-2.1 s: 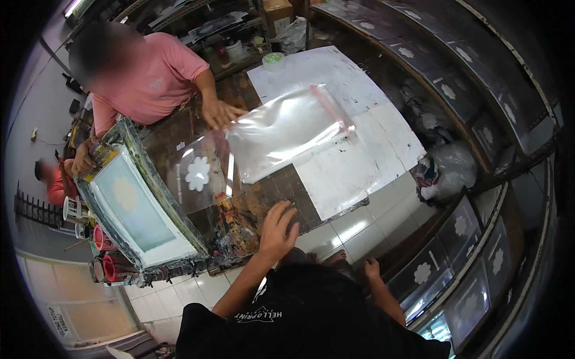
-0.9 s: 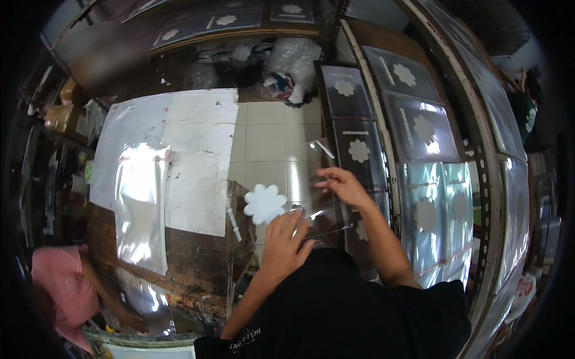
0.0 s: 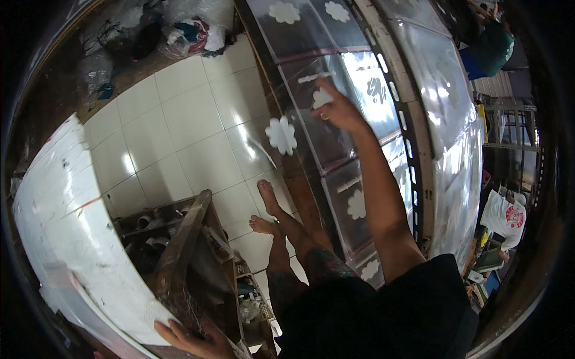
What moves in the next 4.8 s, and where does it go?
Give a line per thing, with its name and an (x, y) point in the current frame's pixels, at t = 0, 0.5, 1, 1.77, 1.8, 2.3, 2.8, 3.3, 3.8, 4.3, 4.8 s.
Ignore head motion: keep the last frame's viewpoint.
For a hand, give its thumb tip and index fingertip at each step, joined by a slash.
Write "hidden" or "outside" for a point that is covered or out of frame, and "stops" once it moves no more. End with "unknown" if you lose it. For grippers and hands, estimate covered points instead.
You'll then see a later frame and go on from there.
clear plastic bag with white flower print: (282, 135) (360, 90) (372, 95) (368, 87) stops
left hand: (197, 320)/(167, 321) (196, 319)/(160, 325) (196, 321)/(157, 329) (195, 322)/(160, 328) (194, 323)/(159, 329) (201, 320)/(172, 324) (204, 313)/(183, 311) (228, 334)/(203, 339) (229, 332)/(202, 340) (225, 349)/(199, 356) (176, 331)/(163, 334)
right hand: (320, 111)/(318, 79) (398, 135)/(406, 129) (401, 137)/(413, 134) (388, 135)/(398, 128) (387, 136)/(394, 129) (361, 132)/(365, 123) (252, 227)/(242, 218) (288, 187)/(287, 185) (267, 209)/(262, 204) (289, 205)/(284, 199) (298, 205)/(295, 201)

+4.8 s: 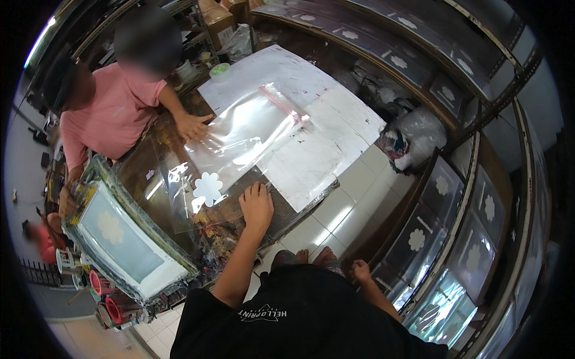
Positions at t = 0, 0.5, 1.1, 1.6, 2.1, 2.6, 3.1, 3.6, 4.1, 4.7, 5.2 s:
clear plastic bag with white flower print: (209, 188) (341, 208) (388, 249) (393, 212) (421, 234) (412, 245) (415, 241) stops
left hand: (269, 195)/(262, 184) (355, 255)/(364, 245) (328, 213)/(333, 196) (306, 207)/(308, 191) (305, 206)/(302, 189) (303, 206)/(301, 188) (304, 205)/(304, 188) (306, 205)/(306, 188) (318, 209)/(321, 190) (283, 243)/(281, 220) (286, 245)/(282, 221)
right hand: (352, 263)/(351, 262) (365, 226)/(358, 221) (398, 261)/(406, 248) (406, 232)/(418, 223) (404, 268)/(411, 278) (393, 280)/(398, 290) (394, 278)/(404, 281) (388, 272)/(394, 273) (331, 269)/(331, 268) (328, 282)/(331, 278) (325, 287)/(328, 283)

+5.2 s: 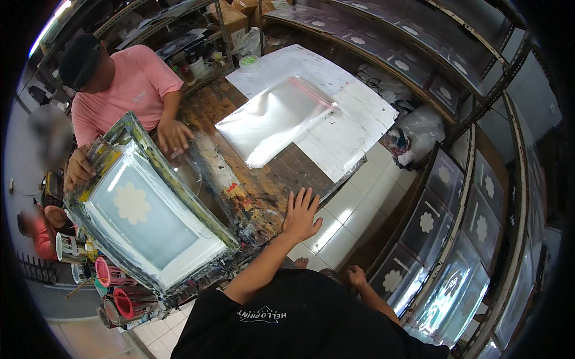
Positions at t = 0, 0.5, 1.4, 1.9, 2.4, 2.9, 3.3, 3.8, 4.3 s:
clear plastic bag with white flower print: (187, 175) (252, 169) (305, 214) (344, 249) (376, 265) (414, 308) (415, 307) (416, 308) (416, 302)
left hand: (320, 219)/(317, 196) (304, 176)/(296, 156) (344, 244)/(347, 239) (356, 299)/(368, 283) (301, 275)/(303, 271) (273, 308)/(275, 304) (274, 308)/(274, 304) stops
right hand: (347, 270)/(349, 267) (350, 280)/(351, 277) (378, 214)/(367, 210) (383, 266)/(384, 253) (394, 298)/(403, 291) (392, 337)/(399, 339) (397, 336)/(404, 341) (398, 337)/(406, 339) (391, 327)/(395, 326)

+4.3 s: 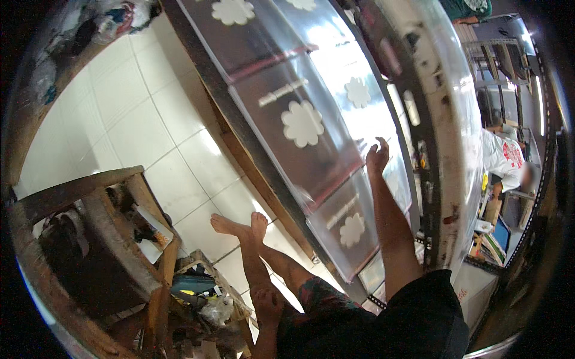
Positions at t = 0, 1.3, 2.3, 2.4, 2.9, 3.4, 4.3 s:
clear plastic bag with white flower print: hidden hidden hidden hidden (197, 356) (250, 244) (304, 127)
left hand: (277, 295)/(273, 292) outside/(131, 355) (79, 312)/(64, 303) (103, 320)/(81, 307) outside (251, 337)/(241, 331) (268, 330)/(262, 326)
right hand: (374, 146)/(375, 139) (235, 162)/(232, 156) (161, 180)/(159, 182) (93, 218)/(93, 223) (291, 234)/(269, 211) (300, 165)/(290, 124) (348, 162)/(346, 155)

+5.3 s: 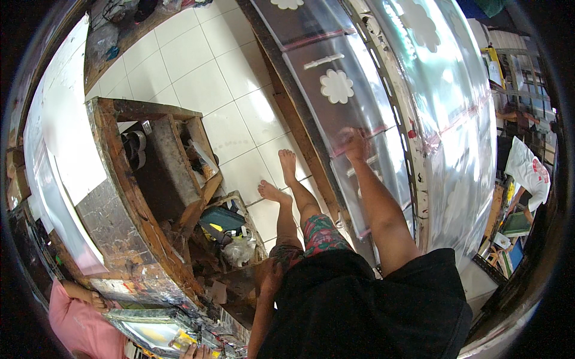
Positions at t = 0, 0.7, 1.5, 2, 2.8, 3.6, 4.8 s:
clear plastic bag with white flower print: hidden hidden (126, 320) (126, 320) (157, 217) (314, 192) (415, 152)
left hand: (278, 264)/(274, 259) (246, 240)/(237, 228) (164, 226)/(144, 229) (94, 229)/(76, 239) (222, 192)/(207, 173) (303, 273)/(296, 264) (307, 278)/(302, 271)
right hand: (347, 140)/(352, 129) (283, 169)/(280, 167) (270, 95)/(266, 94) (275, 107)/(274, 106) (190, 133)/(183, 136) (372, 189)/(374, 172) (426, 188)/(432, 182)

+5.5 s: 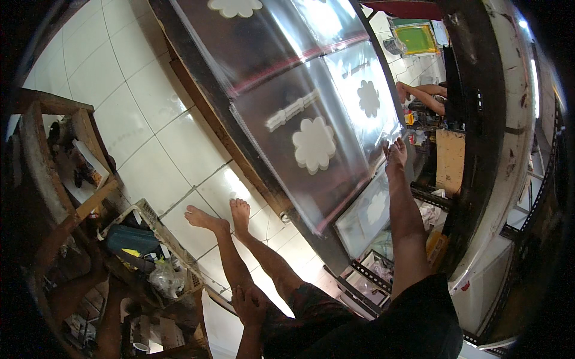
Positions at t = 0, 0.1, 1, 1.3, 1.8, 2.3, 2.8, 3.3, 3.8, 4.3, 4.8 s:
left hand: (259, 297)/(249, 290) (257, 296)/(248, 289) (126, 332)/(101, 309) unknown
right hand: (393, 146)/(398, 139) (396, 151)/(401, 145) (196, 182)/(192, 179) (210, 142)/(211, 138) (127, 60)/(126, 59) (124, 84)/(123, 85) (128, 65)/(127, 65) (158, 70)/(155, 69) (148, 75)/(151, 76) unknown

